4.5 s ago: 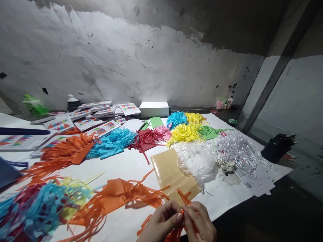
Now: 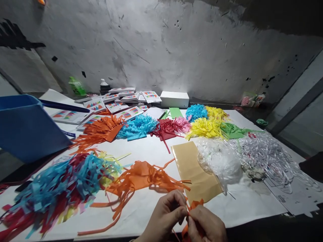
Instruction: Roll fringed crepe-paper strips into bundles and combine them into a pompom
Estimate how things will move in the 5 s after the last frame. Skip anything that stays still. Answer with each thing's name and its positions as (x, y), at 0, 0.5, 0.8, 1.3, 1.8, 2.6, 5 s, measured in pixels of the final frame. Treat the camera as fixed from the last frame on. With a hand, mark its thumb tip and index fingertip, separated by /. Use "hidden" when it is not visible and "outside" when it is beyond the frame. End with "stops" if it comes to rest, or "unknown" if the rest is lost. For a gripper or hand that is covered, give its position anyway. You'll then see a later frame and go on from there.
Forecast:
orange fringed crepe-paper bundle: (190, 220) (188, 220) (188, 219) (190, 219) (187, 224) (186, 224) (68, 182)
left hand: (188, 210)/(184, 216) (187, 209)/(183, 213) (188, 209)/(188, 212) (189, 214)/(187, 218) (189, 213)/(188, 219) (188, 210)/(189, 216) (144, 164)/(146, 156)

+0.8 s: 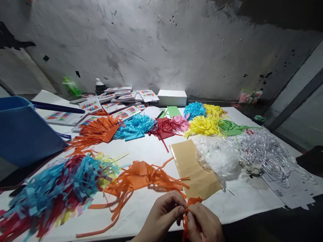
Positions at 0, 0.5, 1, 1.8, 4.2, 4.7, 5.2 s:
orange fringed crepe-paper bundle: (187, 216) (189, 216) (186, 222) (186, 221) (64, 185) stops
orange fringed crepe-paper sheet: (139, 175) (139, 175) (139, 175) (139, 175) (142, 177) (144, 177) (154, 203)
left hand: (185, 208)/(186, 211) (187, 212)/(185, 216) (187, 211)/(187, 217) (186, 209)/(188, 214) (142, 164)/(144, 155) (136, 170)/(137, 173) (146, 199)/(150, 203)
right hand: (190, 213)/(185, 219) (189, 215)/(186, 226) (191, 218)/(185, 220) (191, 214)/(186, 220) unknown

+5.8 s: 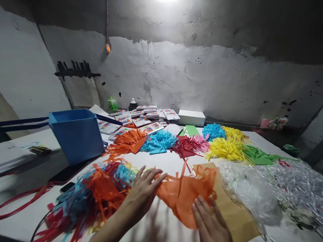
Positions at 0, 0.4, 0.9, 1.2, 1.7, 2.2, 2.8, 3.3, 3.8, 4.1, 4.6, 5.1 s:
orange fringed crepe-paper sheet: (183, 195) (180, 220) (188, 231) (184, 232) (182, 227) (181, 225) (183, 236) (184, 239) outside outside outside outside
left hand: (151, 188)/(165, 177) (181, 241)/(183, 238) outside outside (171, 216)/(172, 227) (176, 225)/(175, 214) (170, 231)/(173, 241) (173, 230)/(177, 234) outside outside (170, 239)/outside outside
right hand: (205, 219)/(192, 207) (198, 239)/(188, 232) (213, 221)/(214, 210) outside (194, 216)/(191, 220) (193, 236)/(187, 235) (201, 240)/(197, 241) (193, 238)/(189, 239) outside outside outside outside

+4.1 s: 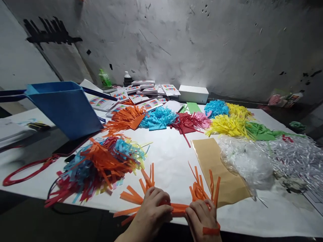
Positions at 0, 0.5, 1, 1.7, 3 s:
orange fringed crepe-paper sheet: (179, 210) (181, 207) (180, 218) stops
left hand: (171, 207)/(172, 214) (169, 199)/(171, 204) (173, 216)/(171, 223) (170, 207)/(172, 212) (171, 209)/(173, 217)
right hand: (188, 214)/(185, 212) (194, 207)/(188, 206) (192, 223)/(188, 220) (193, 213)/(189, 216) (195, 219)/(189, 219)

